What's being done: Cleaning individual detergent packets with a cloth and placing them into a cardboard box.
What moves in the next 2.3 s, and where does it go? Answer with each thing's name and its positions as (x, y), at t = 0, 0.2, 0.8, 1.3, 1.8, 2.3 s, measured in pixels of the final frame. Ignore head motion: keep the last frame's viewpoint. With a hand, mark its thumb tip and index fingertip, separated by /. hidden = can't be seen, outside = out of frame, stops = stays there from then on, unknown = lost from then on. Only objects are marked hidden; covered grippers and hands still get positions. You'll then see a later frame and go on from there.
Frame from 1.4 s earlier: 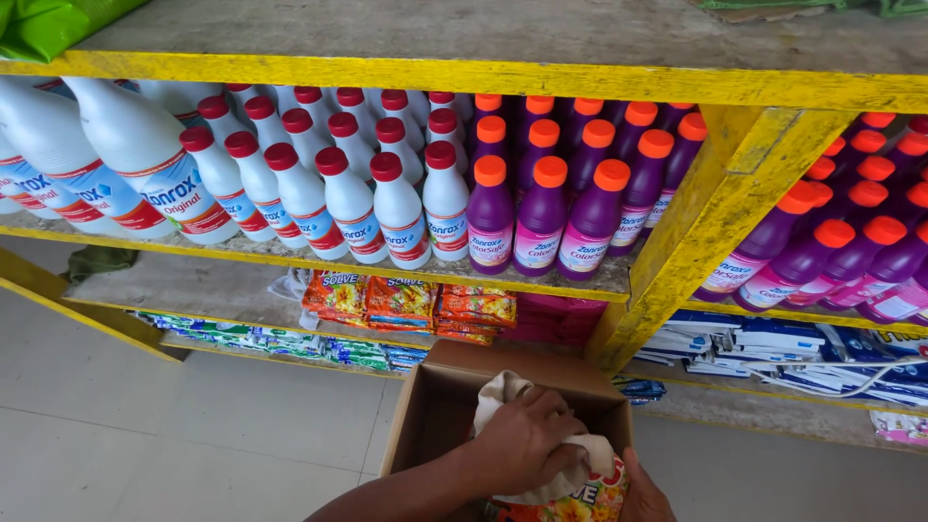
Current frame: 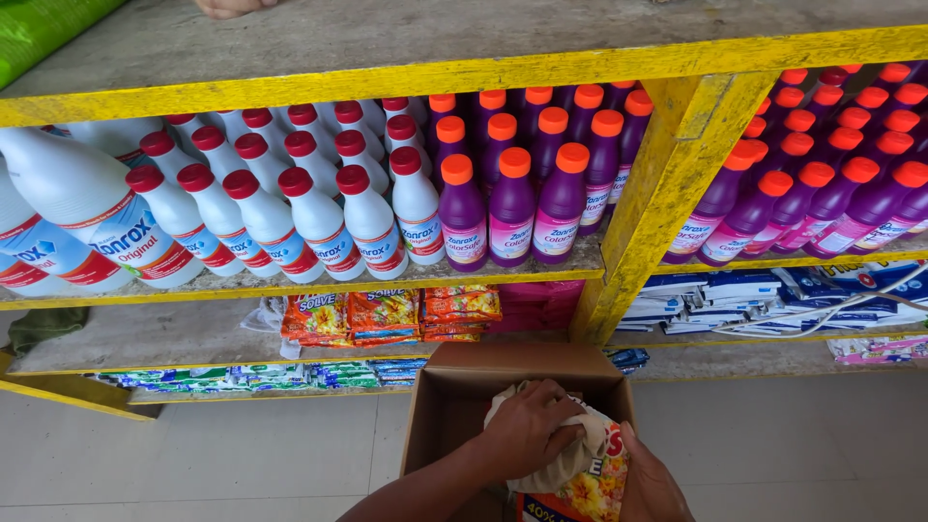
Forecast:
left hand: (580, 430)/(582, 414) (580, 433)/(583, 418) (602, 478)/(605, 451) (612, 479)/(619, 445) (616, 511)/(629, 481) (612, 486)/(619, 452)
right hand: (629, 426)/(582, 420) (631, 429)/(583, 422) (671, 438)/(599, 442) (700, 463)/(616, 453) (692, 459)/(602, 455) (693, 460)/(610, 444)

